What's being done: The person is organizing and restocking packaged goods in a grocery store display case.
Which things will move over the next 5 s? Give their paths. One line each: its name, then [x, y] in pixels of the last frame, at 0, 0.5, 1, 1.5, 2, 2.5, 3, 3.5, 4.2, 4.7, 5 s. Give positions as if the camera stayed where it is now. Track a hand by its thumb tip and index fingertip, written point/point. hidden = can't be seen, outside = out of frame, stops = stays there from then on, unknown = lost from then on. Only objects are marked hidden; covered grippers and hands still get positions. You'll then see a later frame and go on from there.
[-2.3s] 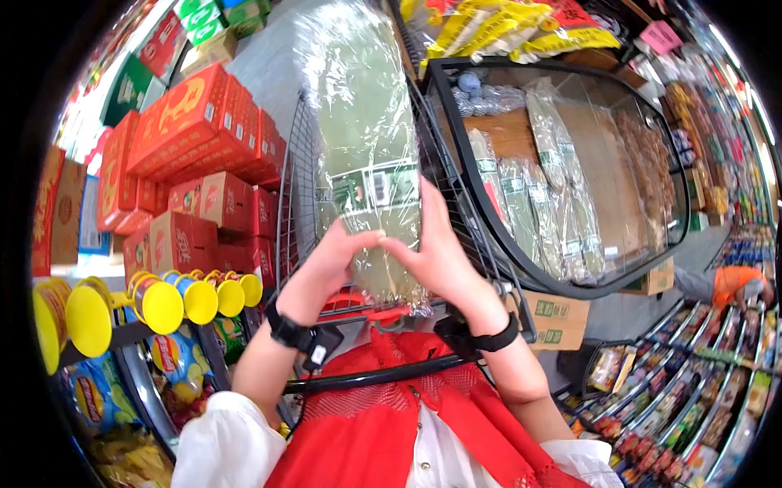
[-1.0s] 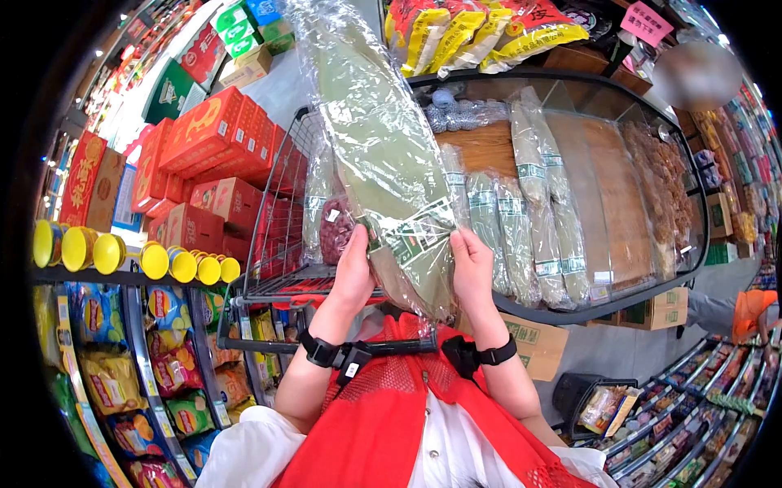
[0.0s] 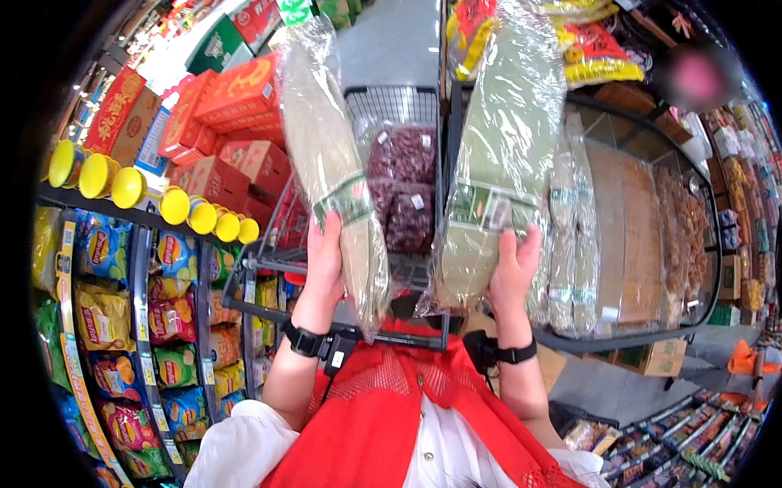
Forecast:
green pack of bamboo leaves: [501, 159] [452, 133] [559, 214] [572, 190] [597, 234] [599, 227] stops
tan pack of bamboo leaves: [330, 171] [364, 159] [312, 168] [341, 172] [359, 175] [371, 169] [430, 164] [507, 129] [572, 184] [580, 196] [580, 196]
left hand: [333, 209]/[342, 197] [385, 218]/[372, 204] [351, 197]/[336, 183] [360, 190]/[346, 189] [370, 185]/[356, 189] [380, 175]/[363, 180] [442, 152]/[434, 151] [524, 206]/[520, 181] [483, 176]/[483, 143] [477, 176]/[481, 146] [477, 175]/[481, 145]
right hand: [499, 229]/[505, 218] [438, 227]/[443, 208] [572, 218]/[582, 206] [582, 210]/[588, 203] [601, 252]/[609, 246] [594, 254]/[595, 237] [531, 225]/[544, 179] [531, 210]/[555, 175] [559, 198]/[577, 187] [520, 122]/[536, 112] [494, 98]/[511, 96]

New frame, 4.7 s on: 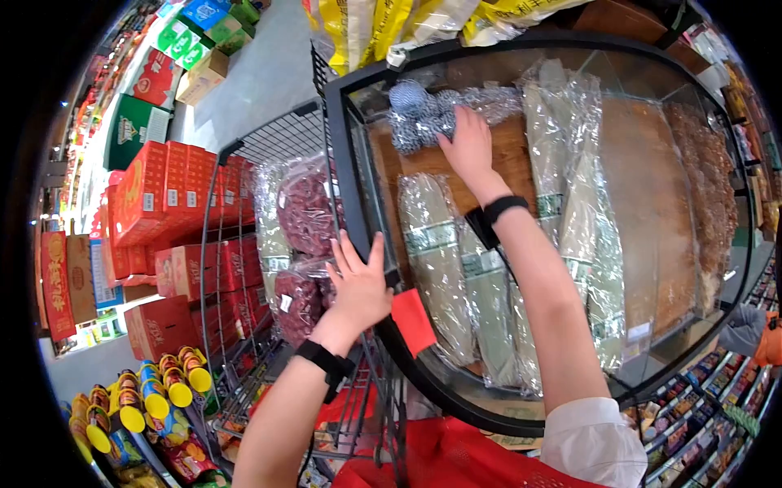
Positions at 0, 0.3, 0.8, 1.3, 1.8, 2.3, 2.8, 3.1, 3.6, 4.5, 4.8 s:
clear bag of black-and-white twine balls: [440, 124] [440, 124] [415, 122] [433, 190] outside outside outside [192, 457] [178, 444] [112, 261] [104, 201]
blue-and-white twine ball: [408, 99] [401, 97] [448, 111] [433, 245] outside [226, 485] [215, 460] hidden hidden hidden hidden
wire shopping cart: [287, 256] [287, 256] [287, 256] [287, 256] [287, 256] [287, 256] [287, 256] [309, 277] [292, 237] [262, 98] [265, 71]
left hand: [387, 288]/[375, 232] [386, 287]/[375, 230] [388, 288]/[378, 233] [385, 294]/[364, 243] outside outside outside/[201, 485] [177, 472]/[182, 454] [162, 465]/[164, 442] [91, 286]/[104, 261] [86, 213]/[96, 202]
right hand: [441, 132]/[464, 103] [385, 102]/[414, 85] [447, 91]/[447, 99] [408, 281]/[431, 228] outside outside outside/[208, 487] outside/[318, 487] [281, 447]/[280, 447] [180, 169]/[185, 164] [193, 101]/[198, 97]

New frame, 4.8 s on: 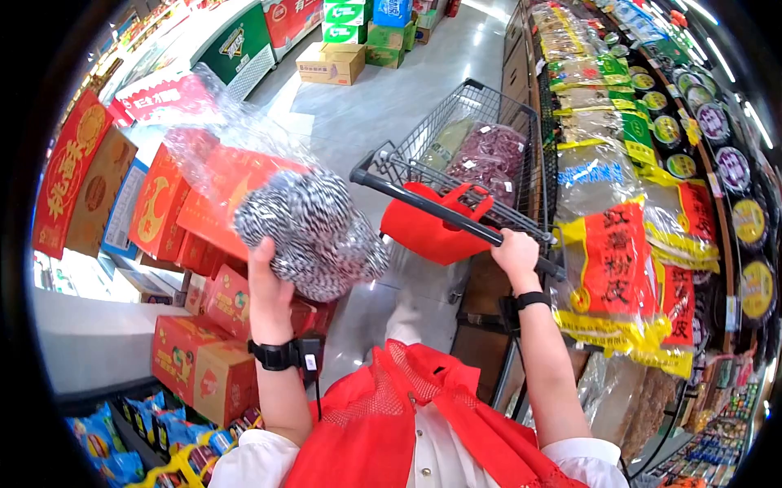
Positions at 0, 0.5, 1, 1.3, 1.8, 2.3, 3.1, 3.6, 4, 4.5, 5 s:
clear bag of black-and-white twine balls: [296, 222] [355, 29] outside outside outside outside outside outside outside [596, 14] [598, 22]
blue-and-white twine ball: hidden hidden hidden hidden hidden hidden [549, 1] [590, 18] [601, 24] stops
wire shopping cart: [470, 165] [485, 130] [507, 109] [508, 118] [515, 121] stops
left hand: [264, 233]/[274, 205] [350, 24]/[338, 26] outside outside outside outside outside outside outside outside/[587, 2] outside/[578, 2]
right hand: [498, 237]/[504, 238] [517, 127]/[522, 127] [518, 77]/[520, 74] [523, 77]/[528, 76] outside outside outside [586, 8]/[590, 9] outside/[586, 2] [594, 11]/[598, 18] [594, 20]/[602, 24]

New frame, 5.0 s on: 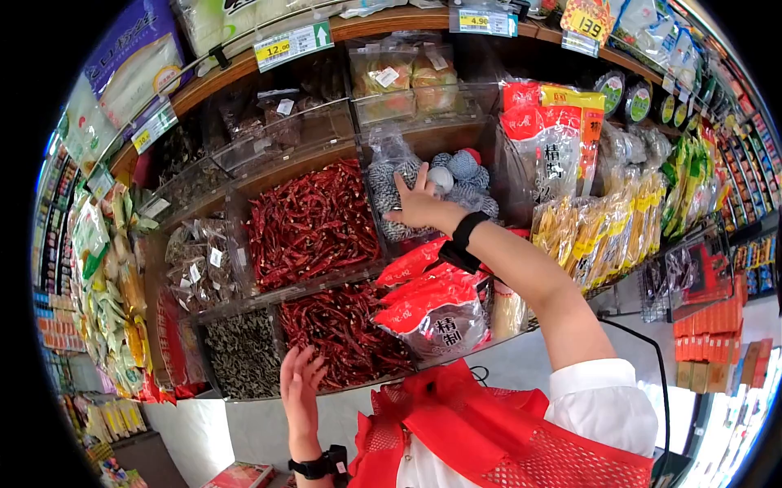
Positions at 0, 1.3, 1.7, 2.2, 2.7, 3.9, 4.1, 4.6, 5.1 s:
wire shopping cart: [672, 274] [672, 274] [672, 274] [672, 274] [672, 274] [744, 233] [742, 226] [742, 211] [741, 214]
left hand: [295, 369]/[297, 341] [712, 281]/[709, 274] [743, 276]/[742, 275] [757, 292]/[756, 291] [757, 262]/[753, 259] [741, 239]/[741, 244] [742, 236]/[743, 240] [746, 225]/[747, 229] [745, 227]/[747, 227]
right hand: [388, 209]/[403, 167] [693, 397]/[692, 399] [704, 399]/[699, 405] [738, 367]/[737, 370] [756, 316]/[754, 315] [749, 208]/[746, 208] [744, 194]/[742, 192] [734, 184]/[732, 184] [733, 184]/[732, 180]

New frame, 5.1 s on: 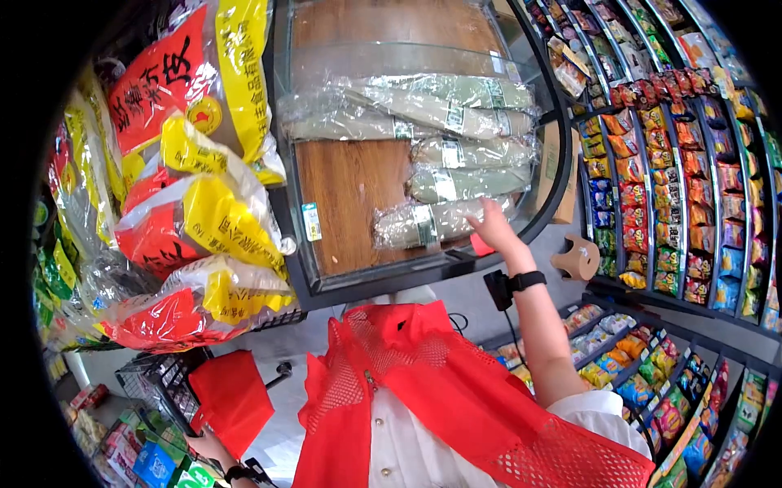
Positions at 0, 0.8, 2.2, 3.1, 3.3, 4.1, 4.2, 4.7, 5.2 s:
green pack of bamboo leaves: [458, 91] [458, 91] [458, 91] [458, 91] [473, 100] [407, 124] [399, 161] [384, 186] [373, 182]
tan pack of bamboo leaves: [428, 110] [489, 90] [541, 92] [387, 154] [387, 154] [380, 149] stops
wire shopping cart: [165, 388] [237, 416] stops
left hand: [196, 422]/[184, 429] [425, 167]/[431, 141] [386, 152]/[399, 134] [385, 172]/[378, 139] [387, 165]/[379, 130] [400, 216]/[410, 205] [413, 212]/[421, 199] [350, 203]/[364, 177] [342, 171]/[339, 149]
right hand: [467, 212]/[481, 190] [505, 128]/[512, 104] [544, 148]/[552, 120] [453, 116]/[446, 92] [480, 115]/[471, 87] [432, 150]/[414, 128] [408, 178]/[389, 161] [427, 195]/[410, 162] [403, 189]/[396, 163]

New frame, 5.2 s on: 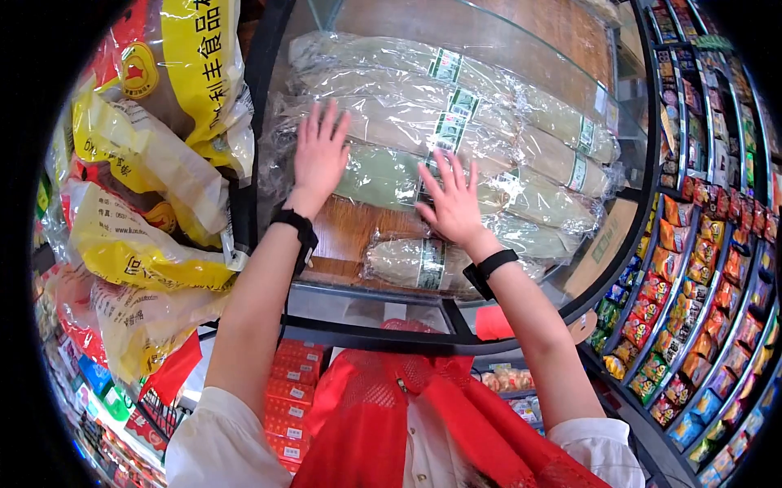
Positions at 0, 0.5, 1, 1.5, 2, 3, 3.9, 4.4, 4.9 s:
green pack of bamboo leaves: [381, 177] [388, 181] [402, 182] stops
pale olive pack of bamboo leaves: [540, 199] [540, 199] [540, 199] [540, 199] [540, 199] [563, 197] [646, 230] [584, 189] [559, 196]
left hand: [344, 145]/[349, 113] [345, 141]/[329, 112] [343, 119]/[332, 92] [354, 152]/[338, 122] [378, 204]/[372, 167] [509, 253]/[507, 234] [639, 249]/[633, 245] [528, 210]/[538, 184] [512, 186]/[537, 173]
right hand: [420, 199]/[423, 161] [448, 167]/[459, 137] unknown

